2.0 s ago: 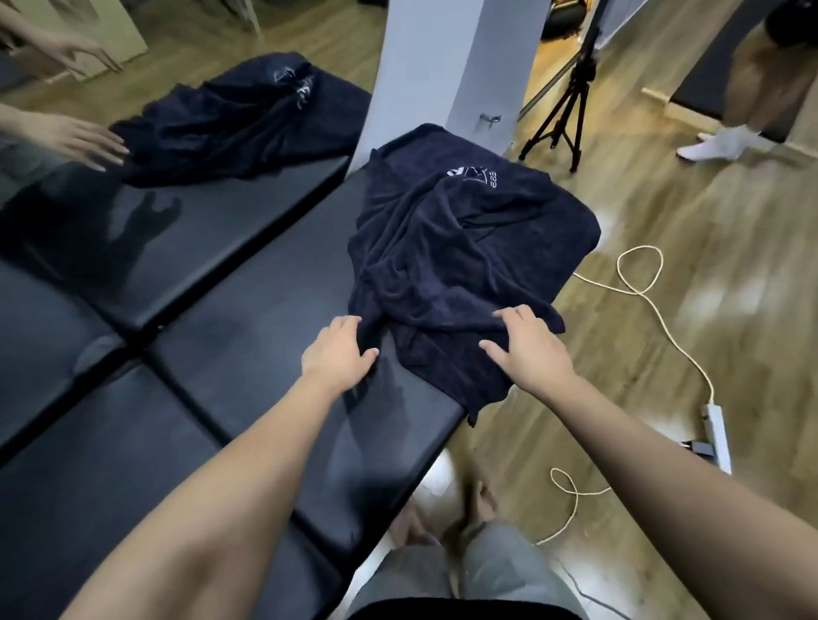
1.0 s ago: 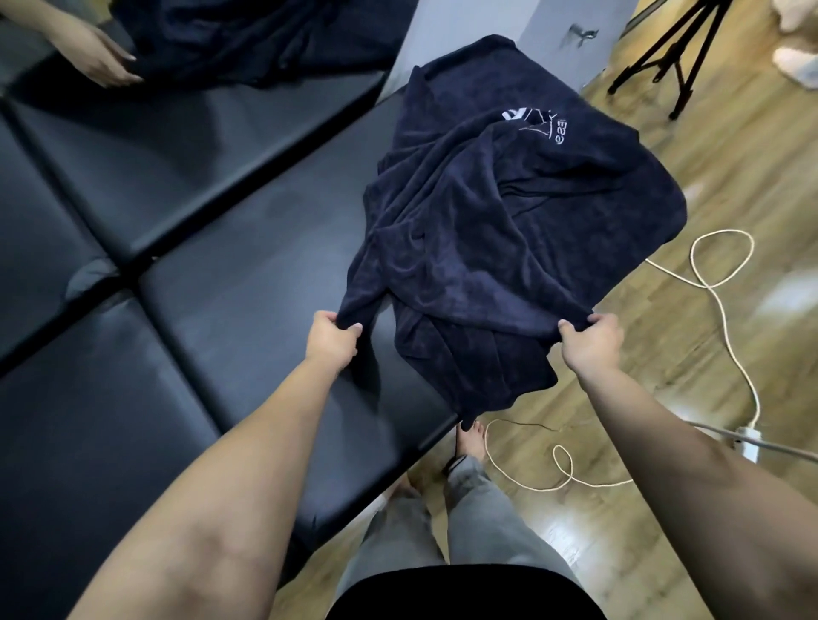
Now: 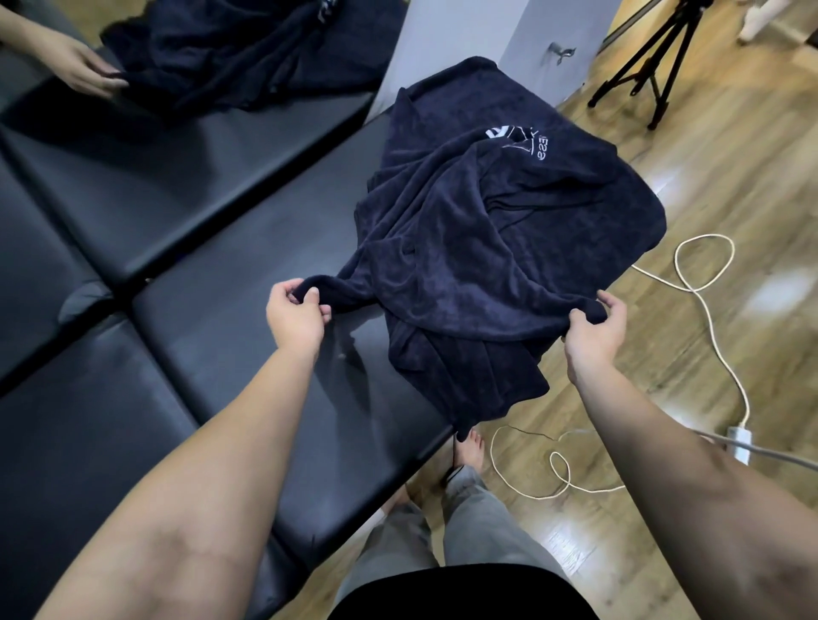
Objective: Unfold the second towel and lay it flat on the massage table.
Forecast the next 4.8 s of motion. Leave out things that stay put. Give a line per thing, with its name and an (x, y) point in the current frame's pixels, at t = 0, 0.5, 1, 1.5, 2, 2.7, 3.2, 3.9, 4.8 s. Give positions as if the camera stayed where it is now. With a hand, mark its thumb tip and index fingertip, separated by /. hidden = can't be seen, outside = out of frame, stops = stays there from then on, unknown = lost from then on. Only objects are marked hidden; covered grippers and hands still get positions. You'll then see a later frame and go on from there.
navy towel with white logo: (447, 243) (446, 242) (459, 235) (420, 218) (307, 227) outside outside hidden hidden
left hand: (307, 292)/(300, 283) (314, 278)/(309, 273) (239, 219)/(234, 215) (113, 112)/(109, 109) outside unknown
right hand: (573, 312)/(593, 288) (560, 334)/(543, 307) (654, 238)/(644, 248) (697, 183)/(682, 196) (627, 142)/(611, 151) (252, 157)/(253, 172) (117, 59)/(133, 111) outside outside

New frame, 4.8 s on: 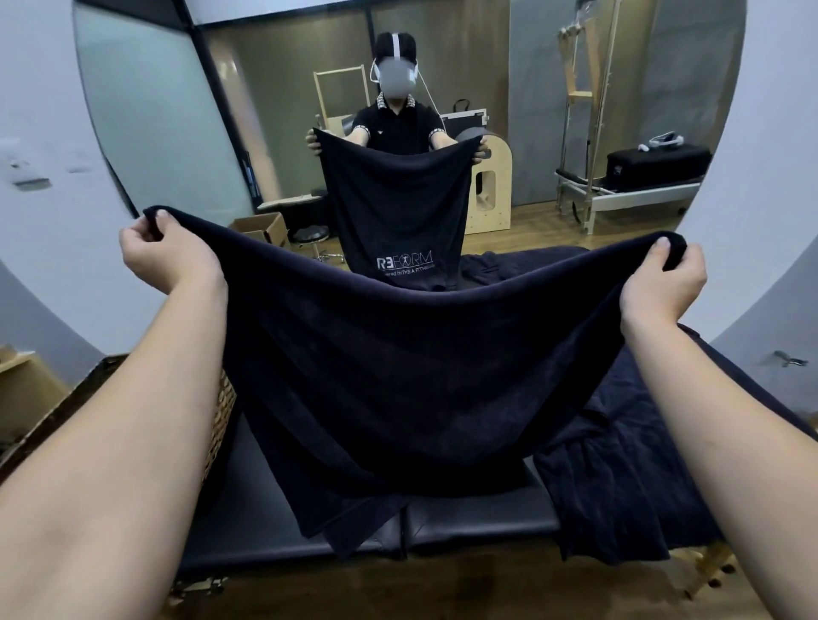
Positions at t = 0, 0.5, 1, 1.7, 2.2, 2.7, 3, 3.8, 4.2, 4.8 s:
navy towel with white logo: (415, 384) (426, 382) (424, 378) (423, 406) (420, 398) (420, 416) (420, 416) (416, 412) (416, 407) (425, 422)
left hand: (151, 215)/(152, 220) (175, 243)/(178, 252) (215, 260)/(218, 270) (295, 334)/(298, 334) (299, 328)/(302, 336) (323, 353)/(313, 354) (347, 386)/(338, 378) (321, 478)/(285, 489) (307, 467)/(303, 476) (299, 493)/(286, 508)
right hand: (670, 242)/(661, 258) (668, 256)/(656, 267) (629, 266)/(619, 281) (545, 317)/(552, 324) (537, 313)/(542, 319) (498, 336)/(507, 333) (479, 372)/(483, 370) (512, 451)/(548, 453) (519, 424)/(524, 433) (537, 423)/(547, 436)

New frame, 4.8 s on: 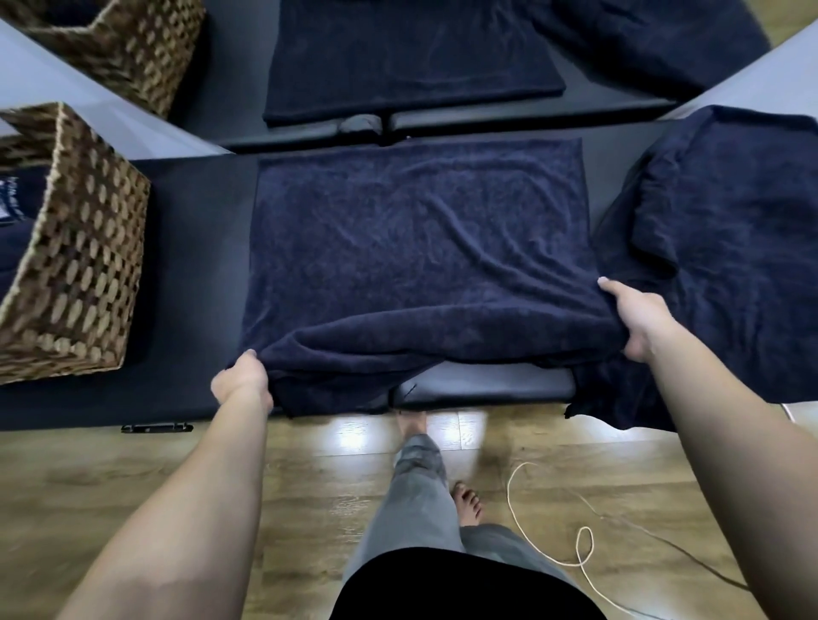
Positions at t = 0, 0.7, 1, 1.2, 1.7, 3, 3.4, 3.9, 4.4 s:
navy towel with white logo: (424, 262) (425, 268) (428, 303) (427, 300) (427, 303) (408, 294) (406, 293) (407, 295) (412, 297)
left hand: (255, 349)/(243, 361) (248, 360)/(241, 372) (267, 383)/(261, 386) (254, 391)/(258, 397) (260, 419)/(264, 423) (287, 424)/(291, 421) (258, 413)/(265, 395) (241, 402)/(231, 418) (263, 422)/(272, 429)
right hand: (589, 279)/(592, 291) (612, 289)/(602, 315) (576, 374)/(583, 389) (598, 378)/(600, 385) (557, 367)/(585, 374) (272, 404)/(285, 407) (259, 406)/(280, 407) (278, 368)/(282, 377) (258, 398)/(258, 408)

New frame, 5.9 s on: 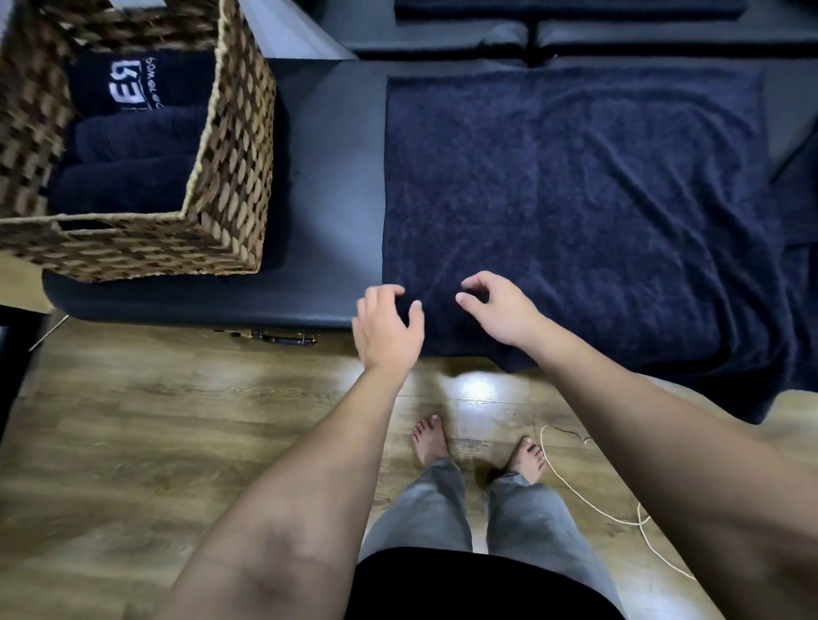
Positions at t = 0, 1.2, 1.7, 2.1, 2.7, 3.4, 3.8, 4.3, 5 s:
navy towel with white logo: (582, 224) (582, 224) (575, 215) (572, 211) (600, 212) (633, 213) (639, 207) (628, 204) (654, 196)
left hand: (414, 304)/(401, 294) (769, 230)/(740, 198) (770, 231)/(730, 190) (766, 259)/(728, 205) outside/(757, 202) (785, 327)/(758, 273) (804, 364)/(784, 331) (795, 377)/(784, 356) (784, 328)/(779, 369)
right hand: (459, 296)/(462, 289) (811, 214)/(812, 212) (800, 197)/(788, 210) (790, 222)/(778, 242) (808, 208)/(813, 223) (817, 210)/(812, 213) (792, 183)/(782, 187) (757, 165)/(749, 162) (774, 112)/(755, 102)

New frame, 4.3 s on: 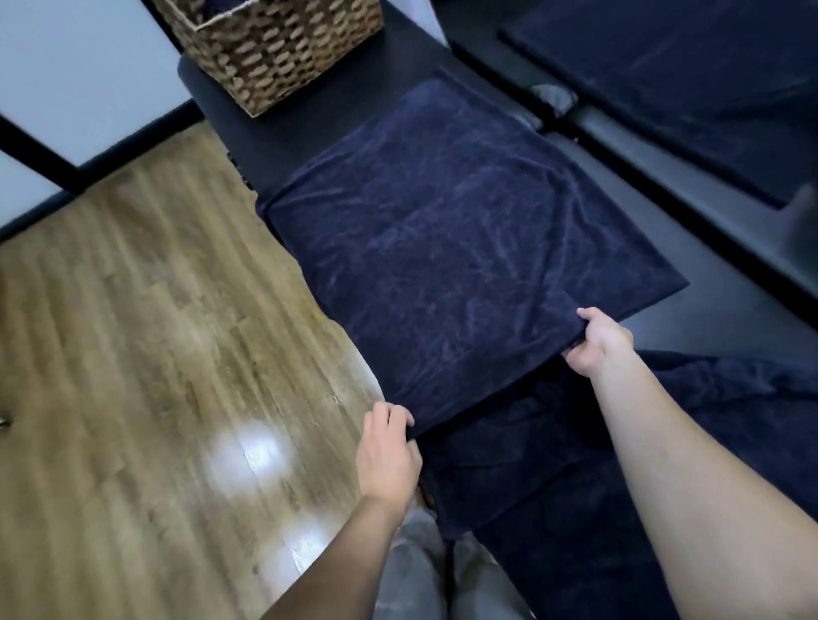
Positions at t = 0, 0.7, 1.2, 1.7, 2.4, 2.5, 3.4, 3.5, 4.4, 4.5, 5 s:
navy towel with white logo: (454, 249) (444, 241) (440, 237) (436, 238) (440, 235) (436, 226) (367, 185) (370, 193) (398, 182) (400, 178) (396, 150)
left hand: (403, 448)/(411, 428) (372, 359)/(367, 402) (359, 373)/(371, 394) (353, 368)/(366, 376) (318, 360)/(343, 345) (312, 350)/(337, 336) (223, 198)/(236, 198) (227, 196)/(233, 195) (370, 135)/(361, 130) (379, 131)/(369, 135) (359, 109)/(349, 125)
right hand: (576, 310)/(580, 308) (613, 273)/(615, 258) (634, 258)/(631, 247) (639, 249)/(634, 249) (666, 181)/(650, 184) (663, 164)/(646, 174) (410, 43)/(422, 45) (402, 78)/(417, 78) (462, 95)/(474, 94) (456, 87)/(473, 82) (454, 54)/(452, 59)

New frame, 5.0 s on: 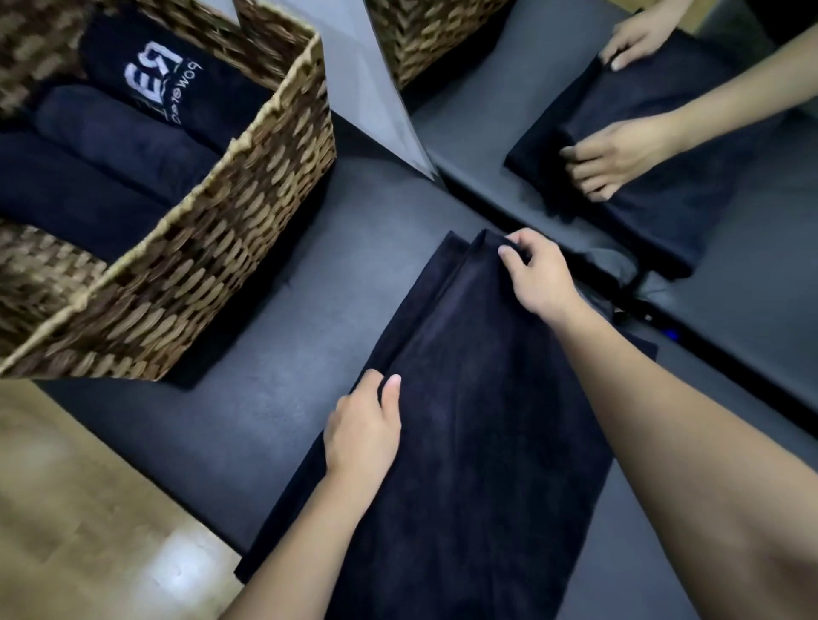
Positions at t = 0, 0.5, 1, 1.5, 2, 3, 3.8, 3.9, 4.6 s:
navy towel with white logo: (473, 435) (463, 433) (455, 449) (456, 468) (434, 498) (407, 525) (403, 529) (404, 528) (402, 537)
left hand: (391, 376)/(381, 407) (363, 363)/(355, 398) (376, 380)/(350, 407) (331, 530)/(328, 539) (262, 597)/outside (199, 614)/outside (207, 585)/(208, 601) (212, 582)/(209, 597) outside
right hand: (503, 244)/(500, 252) (489, 276)/(490, 266) (477, 299)/(488, 282) (362, 455)/(373, 425) (312, 556)/(331, 512) (300, 556)/(325, 521) (300, 570)/(323, 529) (296, 578)/(323, 531) outside

